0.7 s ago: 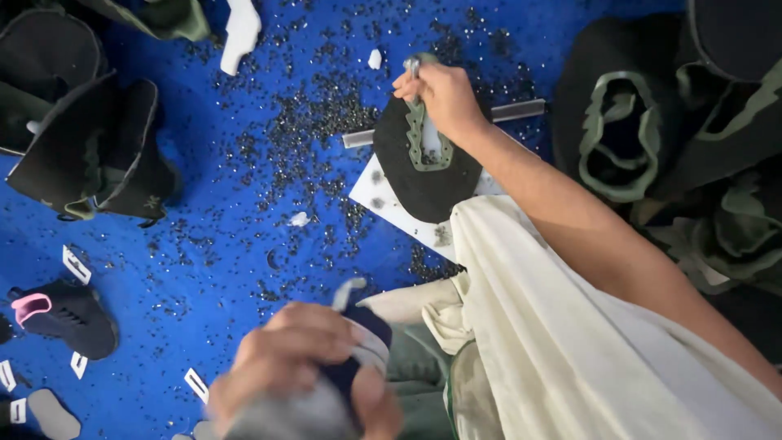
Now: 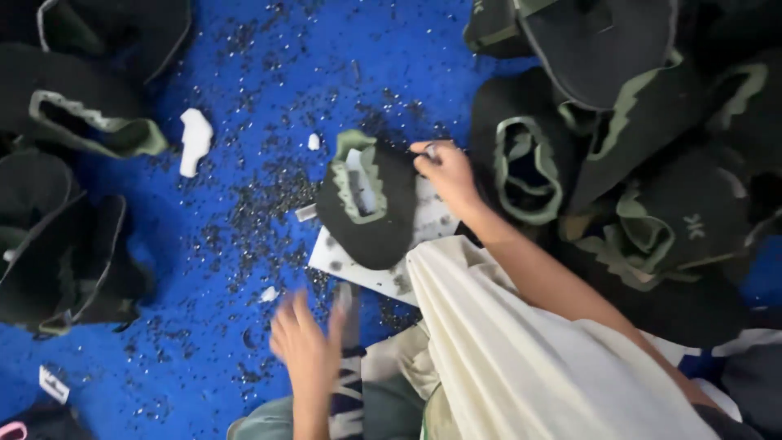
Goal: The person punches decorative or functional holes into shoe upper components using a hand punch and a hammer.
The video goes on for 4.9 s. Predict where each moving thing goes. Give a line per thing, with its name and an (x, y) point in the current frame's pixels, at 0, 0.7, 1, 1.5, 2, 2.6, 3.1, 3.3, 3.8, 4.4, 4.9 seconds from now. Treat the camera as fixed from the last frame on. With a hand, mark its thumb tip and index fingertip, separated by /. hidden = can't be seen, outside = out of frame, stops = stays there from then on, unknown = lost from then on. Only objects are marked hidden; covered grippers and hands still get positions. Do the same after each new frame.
flat metal striking bar with cloth-wrapped handle: (348, 357) (348, 357) (348, 357) (348, 357) (348, 357) (356, 351) (315, 393) (380, 289) (310, 398) (322, 378) (323, 367)
small steel hand punch: (431, 153) (442, 176) (448, 190) hidden hidden (385, 204) (389, 220) (387, 211) (384, 192) (381, 182) (381, 167)
black shoe upper with green trim: (519, 153) (520, 132) (370, 247) (323, 150) (362, 220) stops
left hand: (342, 308)/(305, 286) (79, 246)/(51, 211) (336, 257)/(258, 220) (294, 173)/(287, 141) (378, 292)/(384, 253) (383, 388)/(338, 351) (358, 414)/(318, 381) (399, 334)/(378, 324) (370, 425)/(309, 429) (361, 377)/(323, 385) (373, 343)/(334, 343)
right hand: (422, 158)/(416, 144) (505, 180)/(526, 145) (436, 209)/(421, 190) (368, 144)/(346, 114) (426, 245)/(397, 219) (384, 217)/(382, 218) (387, 226)/(371, 222) (390, 230)/(375, 224) (382, 203)/(375, 206) (379, 189)/(372, 189) (376, 168)/(372, 172)

